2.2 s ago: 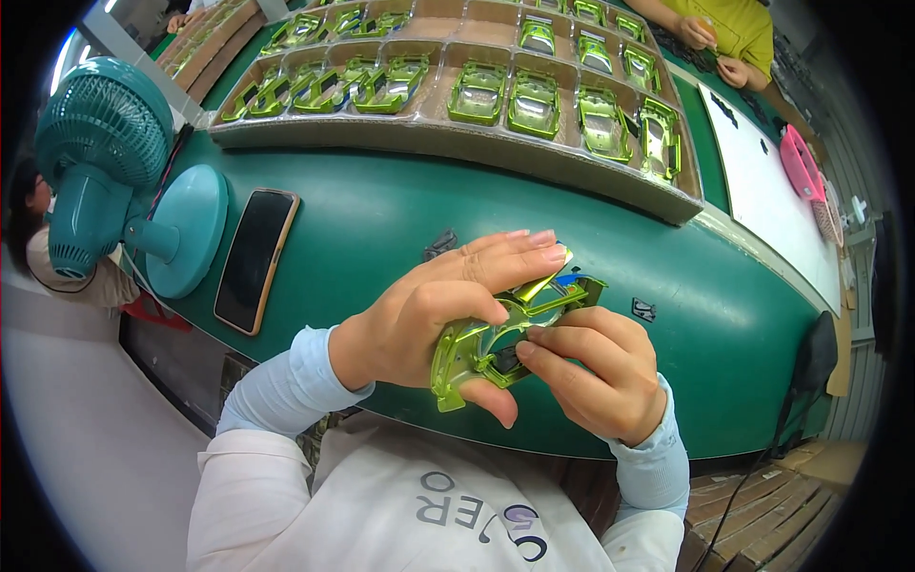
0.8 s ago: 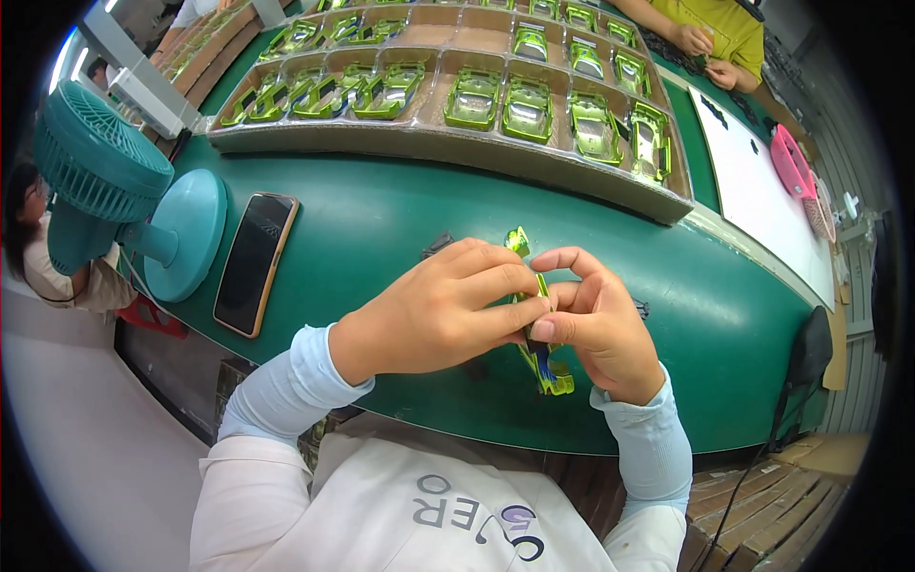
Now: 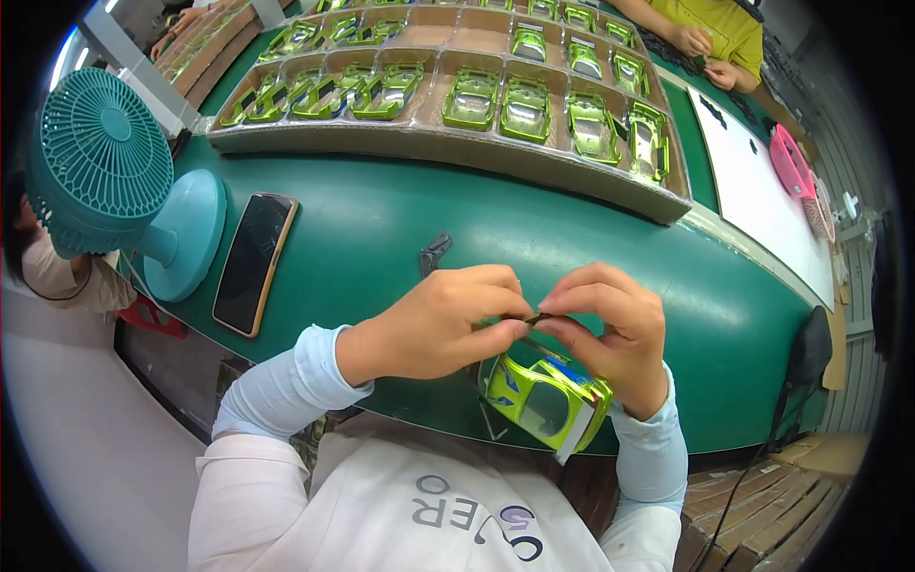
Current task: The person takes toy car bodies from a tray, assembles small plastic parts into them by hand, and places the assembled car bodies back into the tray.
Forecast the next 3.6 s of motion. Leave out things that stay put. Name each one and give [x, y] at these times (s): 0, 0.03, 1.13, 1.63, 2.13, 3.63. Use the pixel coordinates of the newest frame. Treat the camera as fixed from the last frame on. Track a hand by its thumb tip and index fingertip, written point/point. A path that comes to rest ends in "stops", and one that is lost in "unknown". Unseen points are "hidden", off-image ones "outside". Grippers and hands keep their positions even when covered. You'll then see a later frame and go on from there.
green toy car body: [543, 393] [542, 397] [517, 410] [523, 409] [523, 407] [517, 397]
small black plastic part: [535, 319] [536, 319] [509, 345] [517, 345] [514, 345] [512, 330]
left hand: [511, 331]/[525, 313] [515, 333]/[525, 317] [543, 300]/[536, 308] [547, 302]/[542, 307] [546, 302]/[540, 304] [541, 277]/[532, 287]
right hand: [545, 324]/[548, 303] [547, 324]/[551, 304] [527, 357]/[523, 343] [537, 358]/[527, 340] [533, 351]/[526, 337] [529, 332]/[533, 325]

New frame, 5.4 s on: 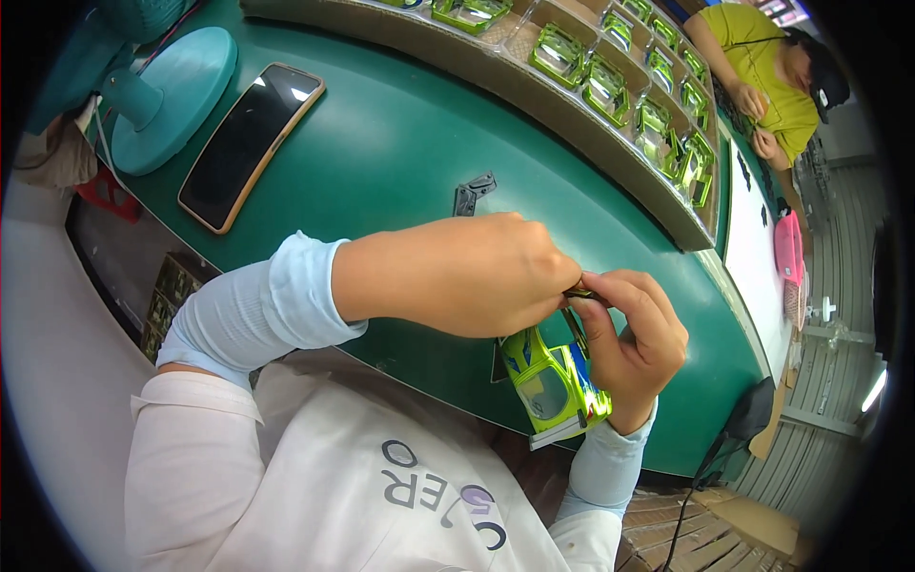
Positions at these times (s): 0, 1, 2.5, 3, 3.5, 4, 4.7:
green toy car body: [552, 375] [530, 347] [554, 381] [581, 340] [565, 311] [578, 248] [615, 274]
small black plastic part: [578, 292] [554, 356] hidden hidden hidden hidden hidden
left hand: [547, 303]/[545, 287] [562, 282]/[596, 268] [541, 305]/[544, 300] [593, 249]/[595, 231] [593, 238]/[578, 266] [574, 177]/[582, 206] [601, 252]/[601, 238]
right hand: [577, 296]/[591, 277] [621, 270]/[612, 224] [573, 309]/[590, 294] [639, 293]/[650, 286] [616, 288]/[627, 275] [540, 295]/[613, 219] [659, 252]/[585, 226]

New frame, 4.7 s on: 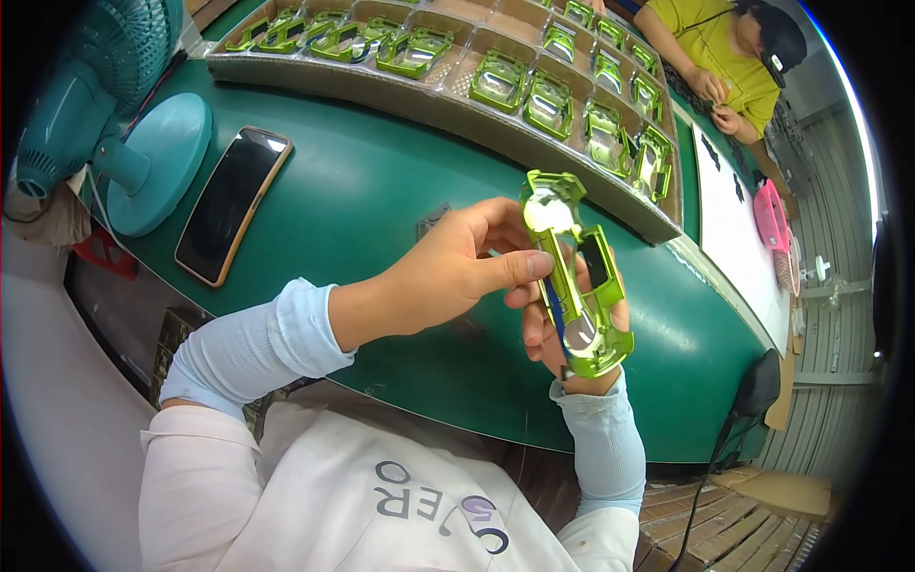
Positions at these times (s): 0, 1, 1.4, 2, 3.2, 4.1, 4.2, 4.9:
green toy car body: [572, 279] [541, 263] [546, 265] [585, 245] hidden [468, 3] stops
green toy car body: [559, 43] [559, 43] [559, 43] [559, 43] [559, 43] [609, 118] [555, 183] [522, 291]
small black plastic part: hidden hidden hidden hidden [643, 321] [645, 270] [660, 255] [575, 272]
left hand: [549, 261]/[553, 248] [509, 202]/[532, 220] [519, 211]/[539, 228] [555, 328]/[558, 242] [560, 29]/[542, 18] [554, 53]/[599, 86] [514, 104]/[559, 149] [536, 241]/[552, 286]
right hand: [617, 250]/[537, 239] [590, 260]/[548, 240] [592, 267]/[544, 241] [630, 268]/[595, 236] [515, 321]/[516, 302] [624, 251]/[622, 239] [640, 248]/[640, 232] [586, 283]/[585, 268]

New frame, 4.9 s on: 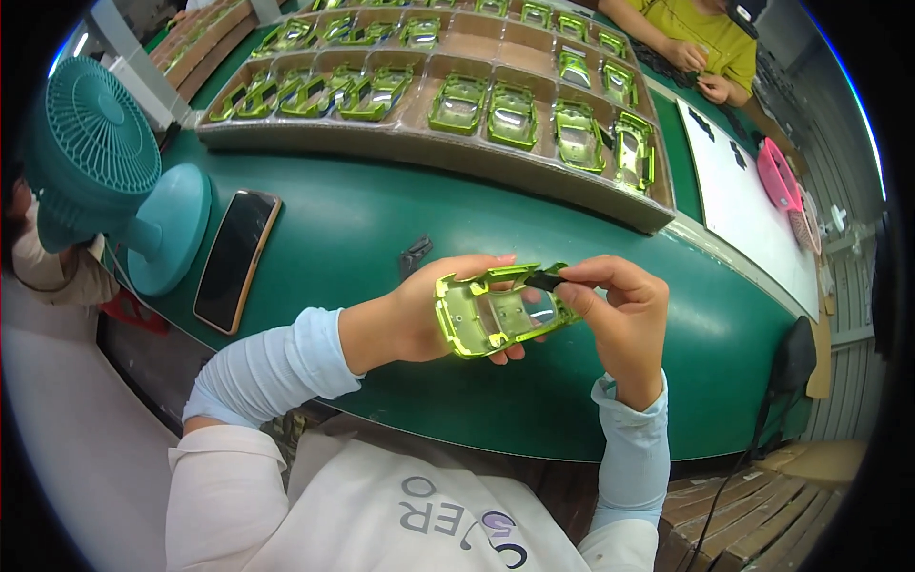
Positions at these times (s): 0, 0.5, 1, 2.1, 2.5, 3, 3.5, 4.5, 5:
green toy car body: [500, 307] [507, 288] [517, 307] [538, 297] [526, 316] [518, 373] [539, 376] [525, 379] [543, 387]
small black plastic part: [545, 280] [538, 302] hidden hidden hidden [522, 291] [545, 308] [534, 312] [545, 311]
left hand: [509, 255]/[537, 297] [520, 261]/[532, 232] [530, 292]/[540, 259] [527, 294]/[534, 231] [503, 320]/[523, 287] [500, 307]/[503, 288] [520, 305]/[536, 313] [522, 294]/[523, 314] [526, 332]/[531, 325]
right hand: [566, 288]/[564, 274] [560, 298]/[558, 280] [529, 309]/[525, 296] [548, 279]/[542, 299] [499, 366]/[525, 318] [522, 324]/[528, 295] [559, 306]/[562, 286] [549, 317]/[569, 314] [552, 312]/[555, 295]

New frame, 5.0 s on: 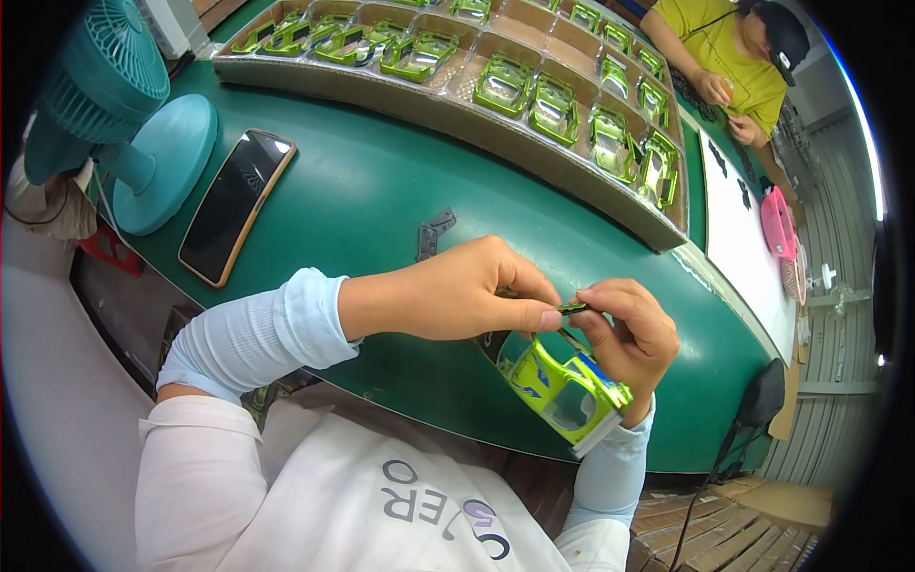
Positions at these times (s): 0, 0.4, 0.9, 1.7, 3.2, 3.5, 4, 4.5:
green toy car body: [555, 383] [546, 389] [544, 386] [506, 365] [513, 380] [521, 393] [543, 315] [501, 163]
small black plastic part: [572, 309] [555, 305] [548, 299] [527, 294] [553, 301] [547, 318] hidden hidden
left hand: [548, 327]/[548, 320] [523, 325]/[540, 307] [525, 314]/[550, 298] [528, 307]/[531, 289] [521, 305]/[551, 289] [505, 318]/[532, 307] [568, 250]/[562, 246] [470, 103]/[518, 124]
right hand: [571, 310]/[580, 294] [551, 320]/[565, 292] [559, 305]/[568, 283] [576, 286]/[553, 275] [549, 306]/[568, 294] [545, 322]/[564, 311] [579, 306]/[605, 294] [483, 342]/[492, 324]

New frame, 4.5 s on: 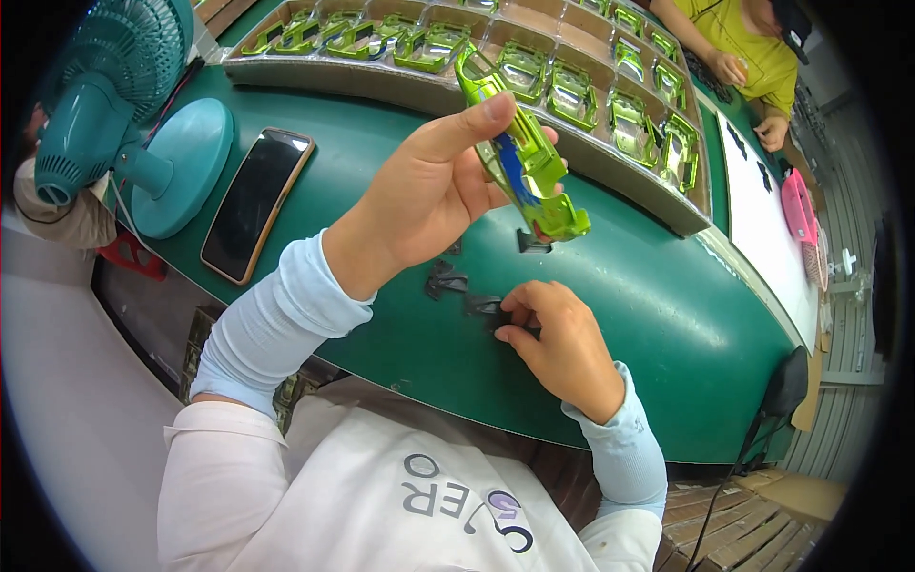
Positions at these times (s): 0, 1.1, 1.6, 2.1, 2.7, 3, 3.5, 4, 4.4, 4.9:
green toy car body: [520, 150] [544, 184] [566, 304] [564, 253] [567, 259] [568, 261] [574, 277] [572, 274] [570, 276] [575, 263]
small black plastic part: [500, 317] [620, 240] [616, 248] [627, 248] [586, 248] [585, 250] [589, 264] [589, 261] [588, 259] [603, 257]
left hand: [484, 91]/[534, 110] [548, 192]/[561, 129] [553, 356]/[600, 249] [560, 323]/[591, 206] [576, 331]/[596, 227] [571, 332]/[592, 231] [569, 349]/[595, 241] [558, 342]/[592, 246] [562, 344]/[597, 240] [562, 277]/[594, 200]
right hand: [509, 332]/[518, 313] [622, 254]/[626, 244] [629, 253]/[625, 233] [631, 259]/[632, 244] [592, 272]/[603, 266] [592, 270]/[604, 265] [587, 271]/[607, 277] [582, 266]/[591, 262] [584, 270]/[592, 272] [622, 256]/[588, 264]

